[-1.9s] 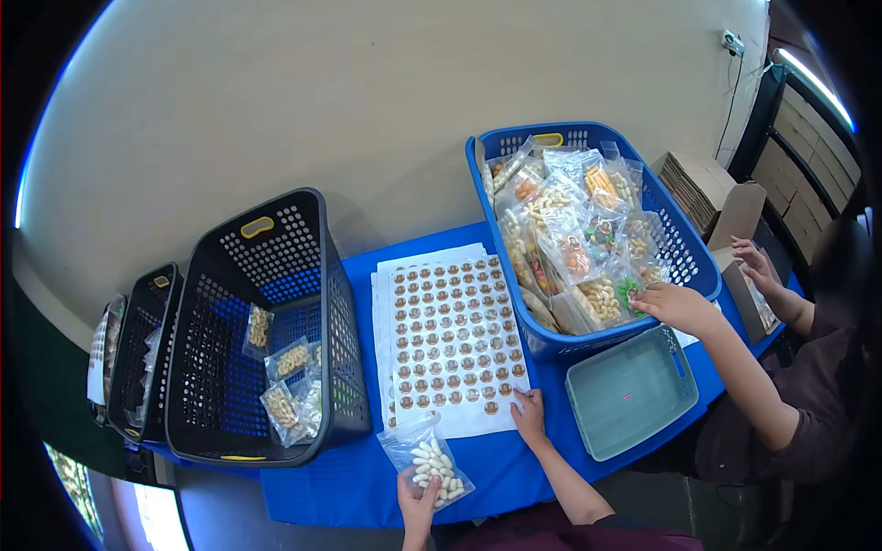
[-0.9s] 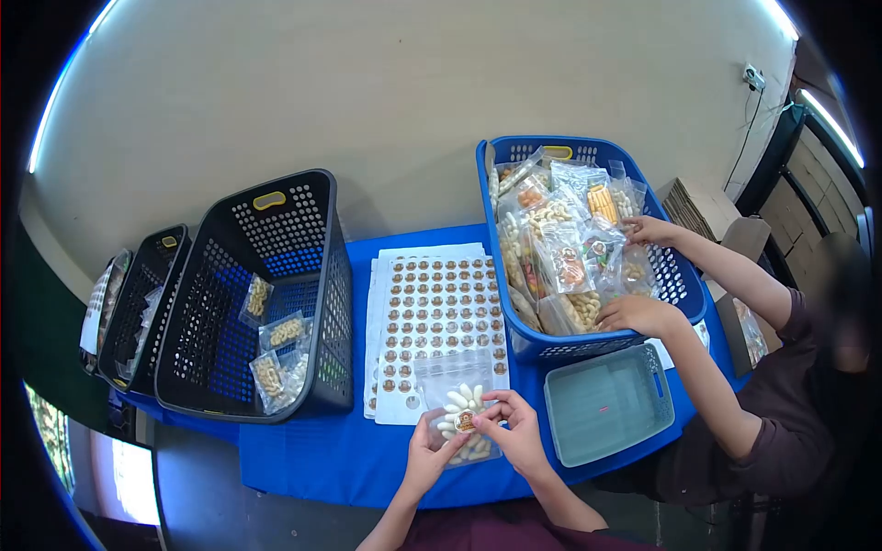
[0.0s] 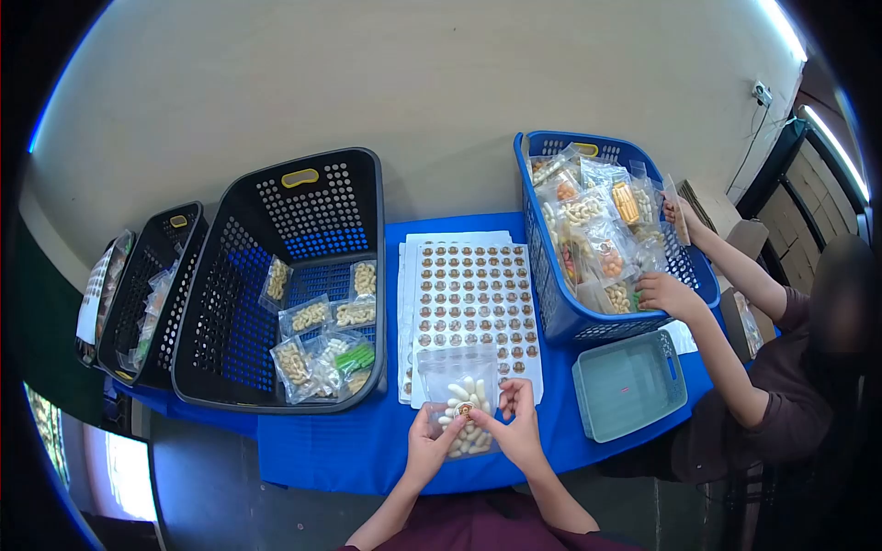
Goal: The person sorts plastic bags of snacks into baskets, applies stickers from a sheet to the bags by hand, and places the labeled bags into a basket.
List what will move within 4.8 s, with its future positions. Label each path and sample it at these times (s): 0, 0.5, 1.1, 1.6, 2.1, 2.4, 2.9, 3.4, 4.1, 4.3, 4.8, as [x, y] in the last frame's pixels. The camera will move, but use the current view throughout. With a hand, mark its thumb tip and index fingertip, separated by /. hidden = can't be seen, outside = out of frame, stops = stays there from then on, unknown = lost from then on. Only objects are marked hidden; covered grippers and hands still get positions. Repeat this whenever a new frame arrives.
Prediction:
clear bag of white snacks: [462, 402] [446, 415] [461, 430] [450, 439] [486, 424] [473, 427] [458, 422] [467, 414] [519, 390] [561, 387] [608, 393]
round brown sticker: [464, 410] [448, 424] [460, 440] [471, 438] [482, 436] hidden hidden hidden hidden hidden hidden
left hand: [464, 418]/[454, 405] [440, 431]/[438, 416] [454, 450]/[451, 433] [441, 450]/[445, 435] [470, 440]/[468, 420] [463, 437]/[464, 426] [453, 435]/[454, 419] [463, 426]/[461, 411] [514, 404]/[509, 391] [550, 407]/[545, 395] [591, 402]/[584, 396]
right hand: [477, 409]/[499, 386] [452, 428]/[457, 425] [467, 437]/[466, 434] [451, 458]/[460, 441] [482, 453]/[483, 439] [473, 450]/[473, 436] [462, 449]/[463, 428] [470, 433]/[471, 417] [530, 406]/[524, 394] [572, 402]/[567, 389] [614, 401]/[609, 387]

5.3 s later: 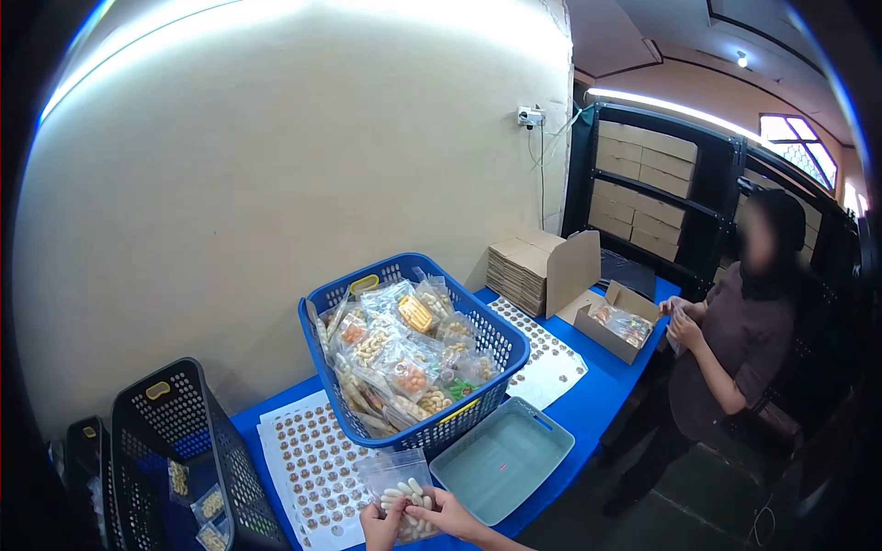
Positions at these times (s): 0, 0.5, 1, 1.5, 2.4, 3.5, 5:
clear bag of white snacks: [402, 496] [405, 522] outside outside outside outside [353, 478]
round brown sticker: hidden [416, 532] outside hidden hidden hidden hidden
left hand: [398, 498]/[397, 497] [368, 505]/[377, 507] outside outside outside outside [358, 536]/[349, 514]
right hand: [408, 509]/[405, 495] [409, 528]/[409, 517] outside outside outside outside [385, 487]/[373, 470]

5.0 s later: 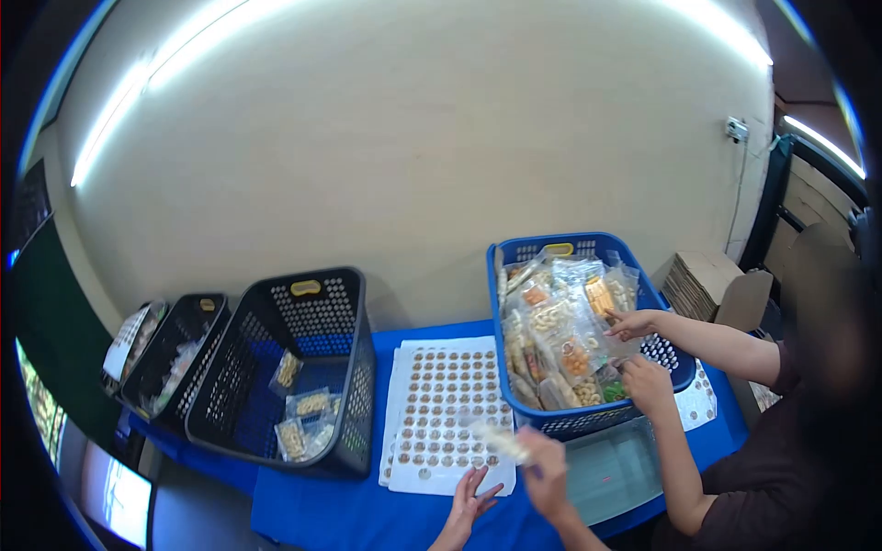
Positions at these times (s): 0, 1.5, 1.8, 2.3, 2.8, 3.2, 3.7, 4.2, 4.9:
clear bag of green sticks: hidden [337, 439] [337, 439] [337, 439] [342, 438] [286, 346] [386, 488] [440, 491] [410, 496]
left hand: [469, 498]/[468, 472] [258, 387]/[264, 387] [315, 436]/[316, 423] [312, 471]/[319, 441] [310, 444]/[322, 442] [279, 359]/[276, 363] [362, 459]/[371, 465] [398, 471]/[406, 472] [413, 502]/[401, 489]
right hand: [524, 461]/[524, 441] [407, 544]/[451, 517] [408, 543]/[453, 517] unknown

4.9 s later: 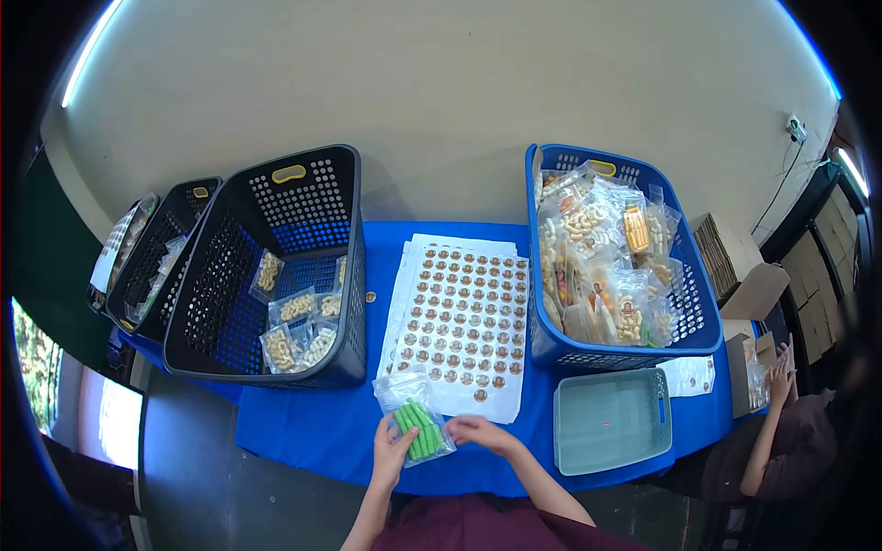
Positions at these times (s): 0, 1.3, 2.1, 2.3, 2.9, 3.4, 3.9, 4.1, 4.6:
clear bag of green sticks: [413, 422] [438, 416] [524, 426] [515, 423] [505, 432] [503, 429] [498, 414] [484, 405] [498, 414]
round brown sticker: [481, 395] [532, 389] [530, 443] [520, 438] [509, 444] [508, 439] [504, 430] [501, 447] [505, 425]
left hand: [416, 430]/[402, 411] [439, 430]/[426, 407] [511, 431]/[512, 407] [502, 428]/[502, 406] [488, 435]/[490, 416] [499, 439]/[494, 414] [486, 425]/[486, 406] [469, 408]/[468, 392] [482, 416]/[484, 398]
right hand: [453, 430]/[448, 432] [544, 397]/[540, 391] [545, 438]/[560, 403] [534, 434]/[553, 399] [523, 441]/[546, 408] [524, 435]/[549, 406] [518, 435]/[526, 427] [515, 443]/[516, 440] [517, 428]/[522, 417]

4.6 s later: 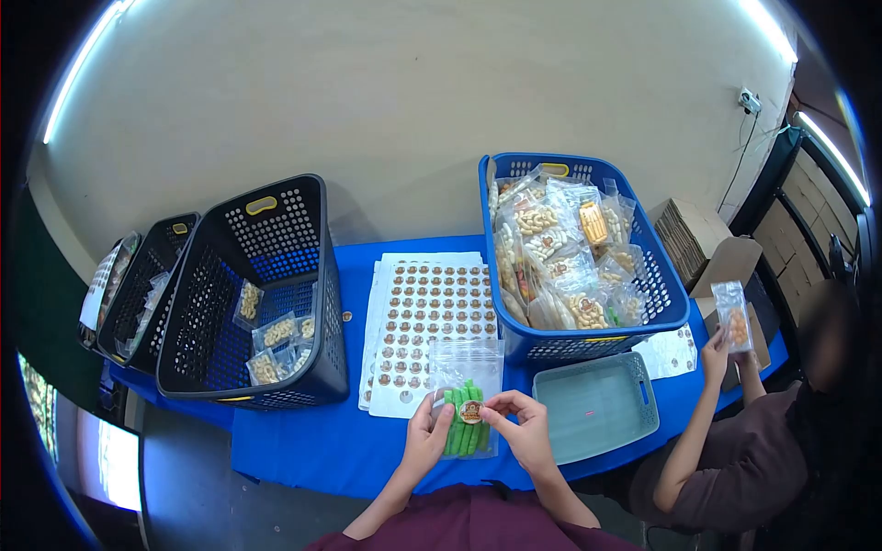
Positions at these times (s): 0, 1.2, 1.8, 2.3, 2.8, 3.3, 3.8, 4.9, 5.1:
clear bag of green sticks: [466, 404] [466, 406] [479, 413] [462, 411] [479, 411] [477, 408] [457, 405] [369, 411] [347, 421]
round brown sticker: [471, 412] [470, 413] [477, 426] [463, 421] [478, 418] [476, 416] [456, 410] [368, 415] [346, 427]
left hand: [450, 406]/[451, 390] [464, 420]/[455, 394] [479, 440]/[467, 405] [456, 422]/[449, 401] [463, 424]/[465, 411] [463, 418]/[469, 415] [447, 411]/[449, 406] [356, 416]/[360, 414] [331, 402]/[339, 403]
right hand: [483, 413]/[487, 403] [473, 416]/[479, 404] [477, 420]/[487, 411] [469, 411]/[469, 406] [490, 409]/[487, 403] [479, 427]/[485, 403] [454, 421]/[459, 404] [353, 421]/[370, 408] [339, 430]/[355, 416]

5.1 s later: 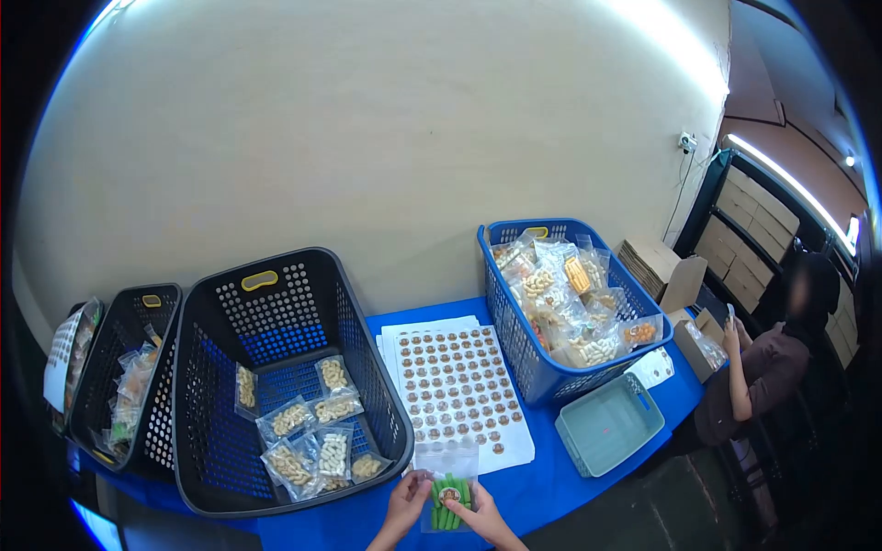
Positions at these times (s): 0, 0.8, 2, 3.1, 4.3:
clear bag of green sticks: [448, 490] [448, 499] [541, 455] [586, 463] [576, 434]
left hand: [426, 478]/[431, 477] [421, 473]/[432, 479] [535, 438]/[532, 442] [575, 442]/[572, 435] [558, 410]/[550, 419]
right hand: [447, 501]/[451, 484] [449, 502]/[455, 496] [552, 446]/[556, 445] [599, 458]/[598, 453] [593, 455]/[602, 454]

